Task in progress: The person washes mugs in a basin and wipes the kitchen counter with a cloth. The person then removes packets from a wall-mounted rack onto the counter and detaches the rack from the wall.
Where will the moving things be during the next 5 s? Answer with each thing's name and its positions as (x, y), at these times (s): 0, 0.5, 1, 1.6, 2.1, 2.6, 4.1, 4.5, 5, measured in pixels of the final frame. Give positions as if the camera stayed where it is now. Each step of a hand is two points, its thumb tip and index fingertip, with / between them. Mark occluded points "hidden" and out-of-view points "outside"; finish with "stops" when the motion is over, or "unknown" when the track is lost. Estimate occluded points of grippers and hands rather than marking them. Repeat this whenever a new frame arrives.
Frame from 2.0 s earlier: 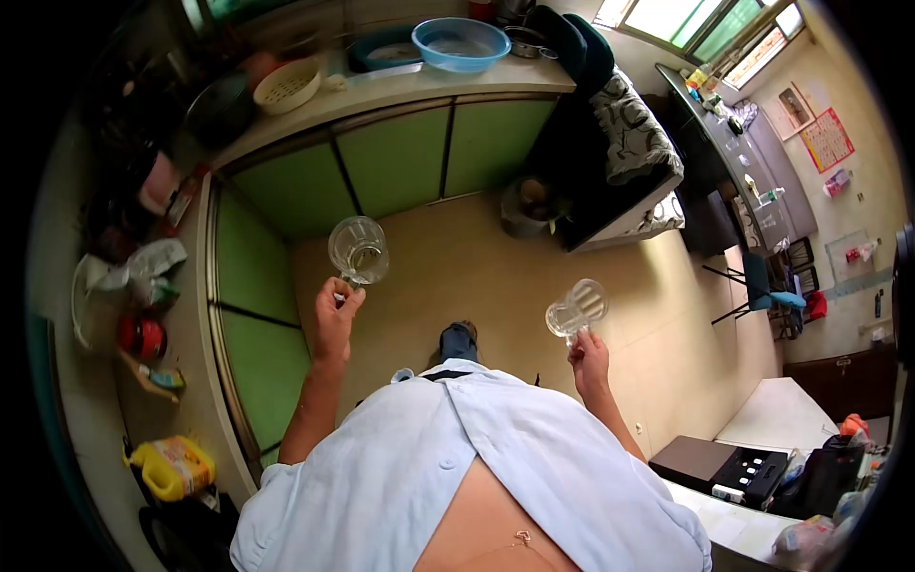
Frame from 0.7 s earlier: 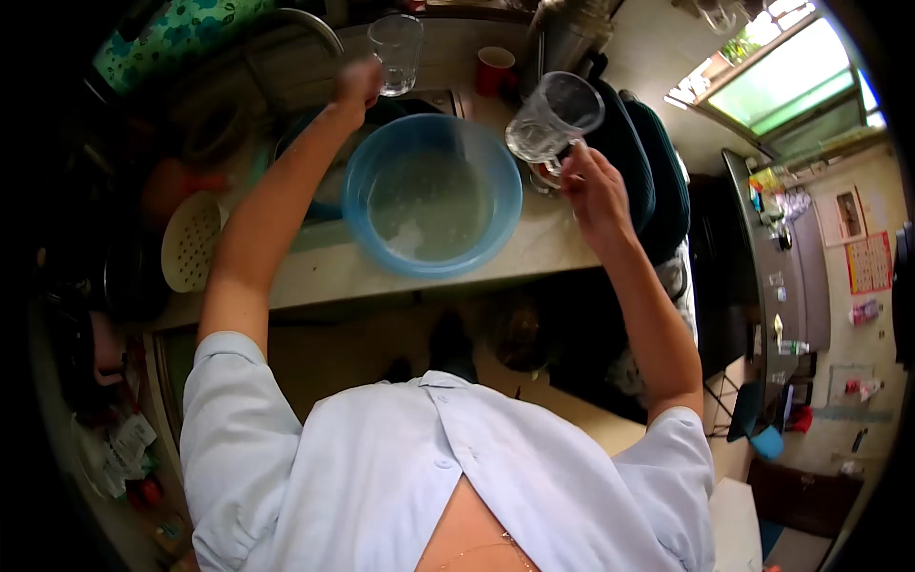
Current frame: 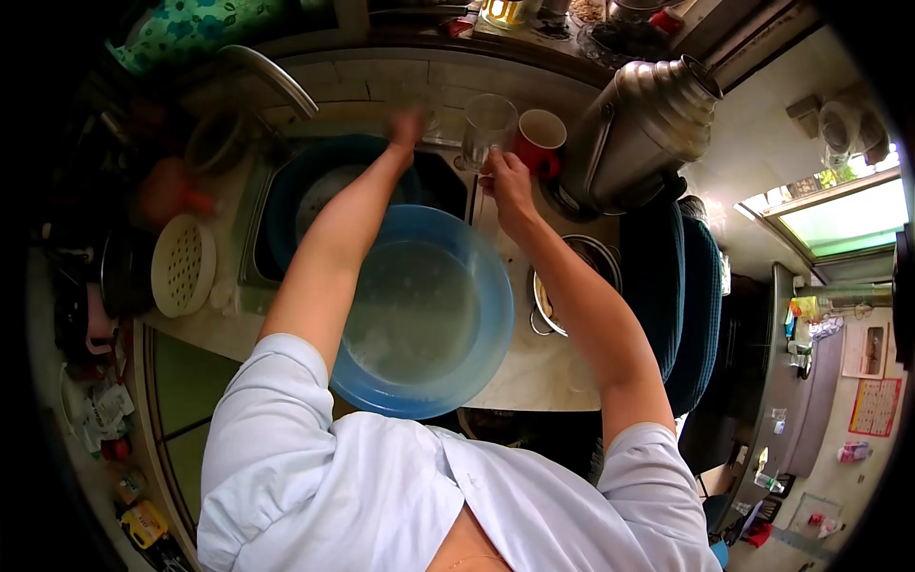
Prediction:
left hand: (419, 105)/(419, 122) (344, 156)/(346, 152) (228, 490)/(227, 486) outside outside outside outside outside outside
right hand: (492, 149)/(486, 164) (483, 127)/(475, 137) (468, 167)/(461, 143) (226, 484)/(225, 479) outside/(226, 571) outside outside outside outside

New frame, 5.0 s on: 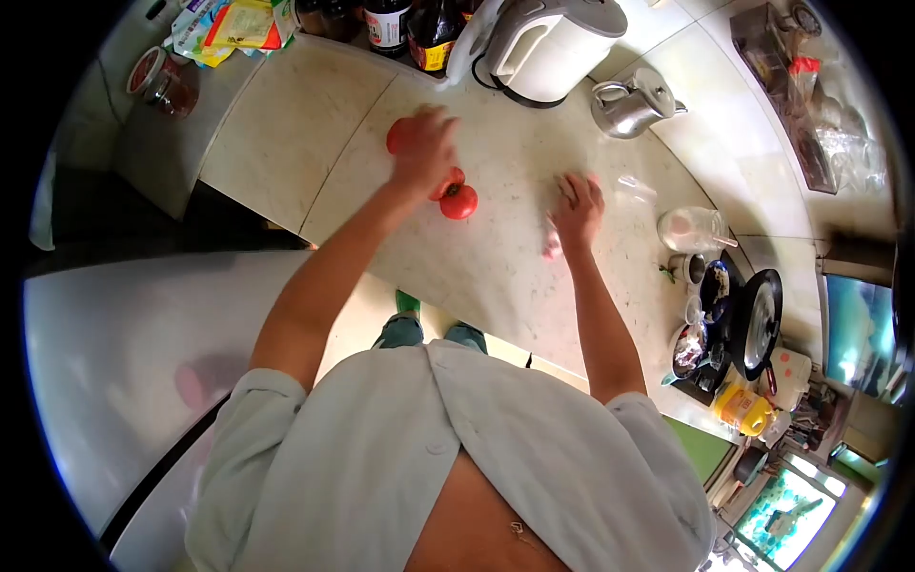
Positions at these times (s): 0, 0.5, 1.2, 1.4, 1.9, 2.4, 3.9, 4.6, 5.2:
pink cleaning cloth: (563, 222) (530, 163) (591, 212) (591, 212) (591, 212) (591, 212) (591, 212) (591, 212) (565, 197)
single red tomato: (400, 137) (380, 151) (244, 157) stops
joined pair of red tomatoes: (453, 194) (453, 194) (407, 176) (316, 191) (324, 190) stops
white electric kettle with base: (552, 50) (552, 50) (552, 50) (552, 50) (552, 50) (552, 40) (407, 116) (343, 63) (343, 60)
left hand: (459, 151)/(462, 120) (391, 159)/(380, 134) (224, 153)/(222, 149) (217, 184)/(212, 179) (248, 176)/(242, 165) (313, 184)/(310, 168) (332, 92)/(333, 74) (279, 25)/(283, 19) (242, 91)/(234, 74)
right hand: (561, 197)/(562, 174) (520, 154)/(514, 134) (397, 192)/(401, 157) (313, 189)/(323, 175) (483, 51)/(513, 45) (534, 38)/(540, 44) (447, 198)/(456, 176) (345, 151)/(353, 128) (559, 174)/(568, 152)

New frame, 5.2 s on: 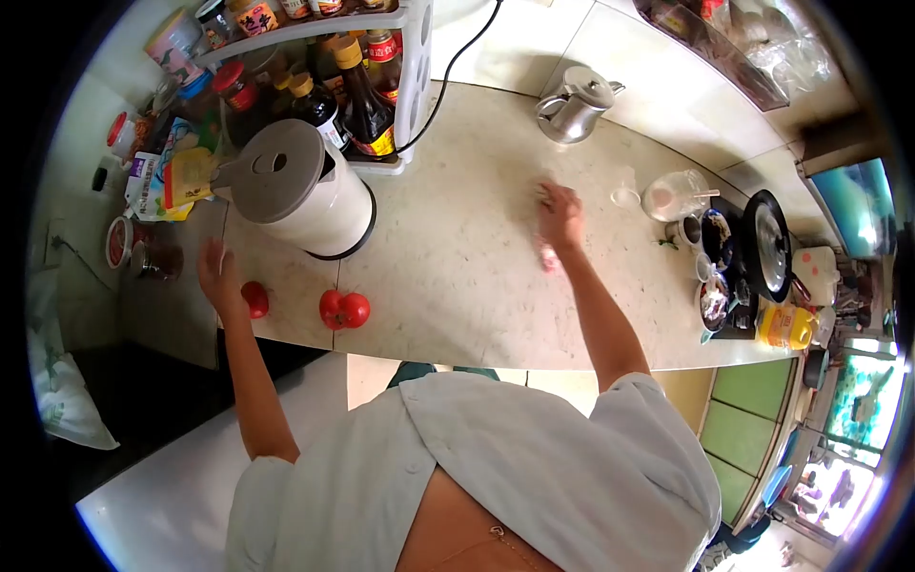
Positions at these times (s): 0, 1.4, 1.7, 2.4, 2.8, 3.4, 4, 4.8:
pink cleaning cloth: (552, 225) (585, 235) (580, 255) (606, 280) stops
stainless steel teapot: (576, 106) (576, 106) (576, 106) (548, 168) (538, 202) (529, 206) stops
clear jar with spoon: (676, 196) (676, 196) (676, 196) (676, 196) (674, 194) (683, 223) (178, 310) (165, 235)
left hand: (229, 251)/(213, 236) (333, 279)/(329, 261) (531, 115)/(520, 97) (526, 174)/(520, 182) (518, 218)/(509, 218) (435, 279)/(427, 267) (268, 392)/(263, 384) (274, 405)/(270, 397)
right hand: (538, 208)/(538, 185) (591, 234)/(596, 215) (597, 264)/(598, 246) (684, 184)/(716, 179) (679, 188)/(690, 164) (734, 242)/(718, 153) (171, 315)/(139, 280) (156, 251)/(141, 216)

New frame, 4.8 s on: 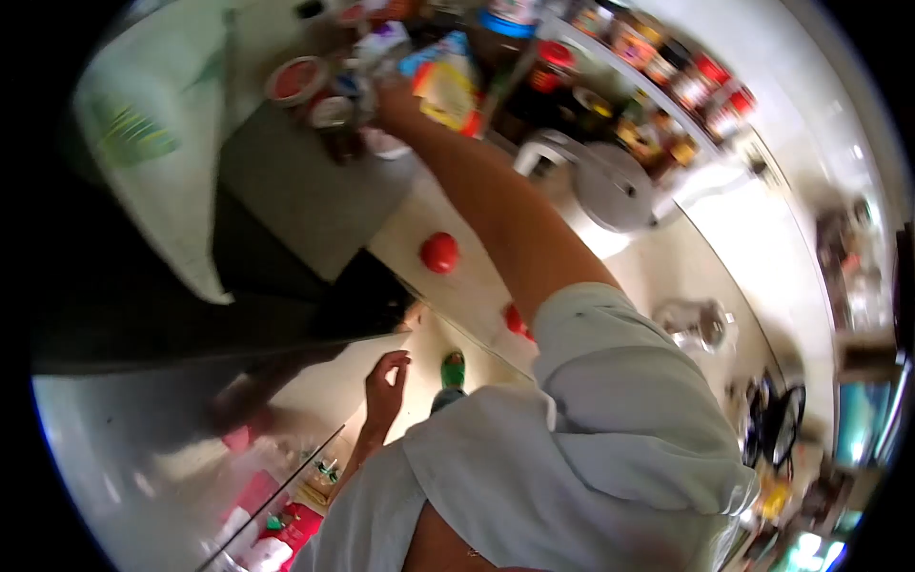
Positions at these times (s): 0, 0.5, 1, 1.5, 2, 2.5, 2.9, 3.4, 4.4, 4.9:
clear jar with spoon: (380, 122) (398, 128) stops
small steel cup: (746, 389) (746, 389) (746, 389) (749, 388) (750, 382) (683, 395) (661, 389) (660, 386) stops
clear plastic cup: (745, 419) (745, 419) (745, 419) (746, 418) (733, 426) (725, 423) (732, 412) (725, 413) (733, 422) (729, 413)
clear plastic cup: (730, 340) (730, 340) (730, 340) (730, 340) (730, 340) (730, 340) (730, 340) (730, 340) (732, 415) (724, 407)
left hand: (404, 364)/(404, 353) (501, 351)/(504, 342) (675, 403)/(681, 390) (741, 400)/(753, 369) (745, 399)/(754, 372) (681, 414)/(696, 384) (664, 408)/(673, 376) (710, 435)/(719, 390) (717, 432)/(739, 405) (717, 429)/(729, 398)
right hand: (361, 126)/(372, 81) (635, 359)/(639, 343) (719, 420)/(730, 426) (736, 409)/(744, 420) (720, 423)/(733, 421) (702, 434)/(725, 425) (715, 413)/(731, 407) (714, 429)/(723, 403) (738, 414)/(743, 394) (704, 413)/(712, 401)

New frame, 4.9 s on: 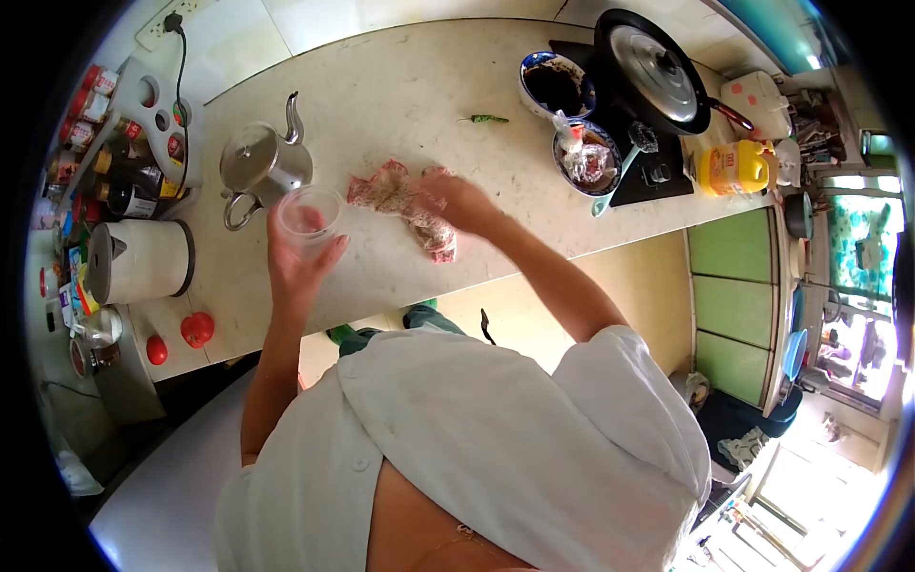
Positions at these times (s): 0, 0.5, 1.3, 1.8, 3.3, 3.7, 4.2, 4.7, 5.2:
clear plastic cup: (309, 217) (335, 227) (507, 303) (670, 328) (485, 193) stops
clear plastic cup: (309, 213) (332, 222) (505, 294) (667, 322) (482, 191) stops
green chili pepper: (488, 119) (490, 175) (610, 368) (656, 422) hidden hidden hidden hidden hidden
knotted plastic bag of reddish food: (586, 159) (586, 159) (586, 159) (586, 159) (649, 157) (641, 195) (632, 196) stops
red sauce packet: (576, 133) (576, 133) (576, 133) (576, 133) (576, 133) (584, 130) (569, 157) (585, 208) (598, 215)
brown sauce packet: hidden hidden hidden hidden (585, 144) (585, 144) (585, 144) (587, 142) (605, 133)
left hand: (344, 239)/(306, 195) (367, 256)/(336, 205) (513, 330)/(525, 277) (666, 340)/(677, 303) (581, 178)/(578, 169) (580, 137)/(571, 123) (564, 159)/(548, 153) (572, 212)/(564, 195) (580, 160)/(585, 151)
right hand: (427, 189)/(424, 167) (487, 152)/(487, 147) (619, 366)/(623, 356) (668, 413)/(667, 417) (659, 162)/(654, 157) (646, 198)/(643, 191) (640, 171)/(638, 159) (606, 139)/(609, 127) (627, 132)/(623, 130)

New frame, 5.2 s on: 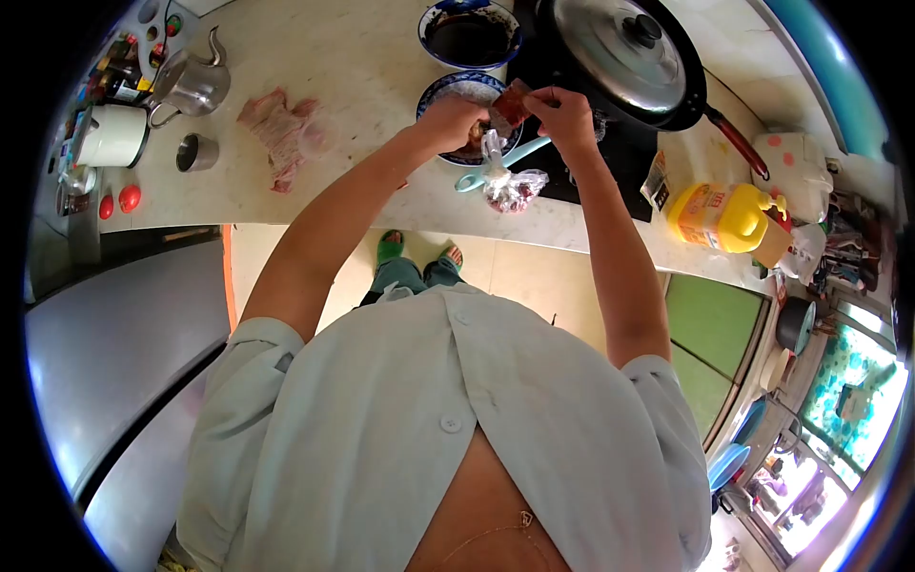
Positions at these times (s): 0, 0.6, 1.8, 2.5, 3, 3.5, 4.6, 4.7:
green chili pepper: hidden hidden hidden hidden hidden (532, 98) (556, 210) (547, 215)
knotted plastic bag of reddish food: (512, 187) (512, 187) (551, 168) (525, 116) (488, 113) (481, 121) (488, 129) (423, 135)
brown sauce packet: (512, 103) (495, 116) (447, 111) (437, 112) (431, 110) (445, 114) (456, 150) (378, 120)
small plastic bag of tan food: (476, 133) (480, 96) (447, 87) (435, 92) (427, 93) (442, 99) (443, 128) (382, 142)
blue and white patterned bowl: (467, 117) (467, 117) (467, 117) (467, 117) (467, 117) (467, 117) (469, 135) (410, 145)
left hand: (469, 129)/(481, 120) (465, 111)/(484, 86) (442, 95)/(451, 90) (430, 99)/(432, 95) (424, 100)/(423, 99) (435, 109)/(423, 100) (432, 167)/(435, 145) (371, 188)/(377, 155)
right hand: (529, 101)/(532, 101) (507, 94)/(503, 91) (566, 169)/(559, 154) (539, 102)/(521, 91) (496, 104)/(490, 96) (514, 98)/(517, 92) (553, 184)/(547, 177) (543, 187)/(536, 180)

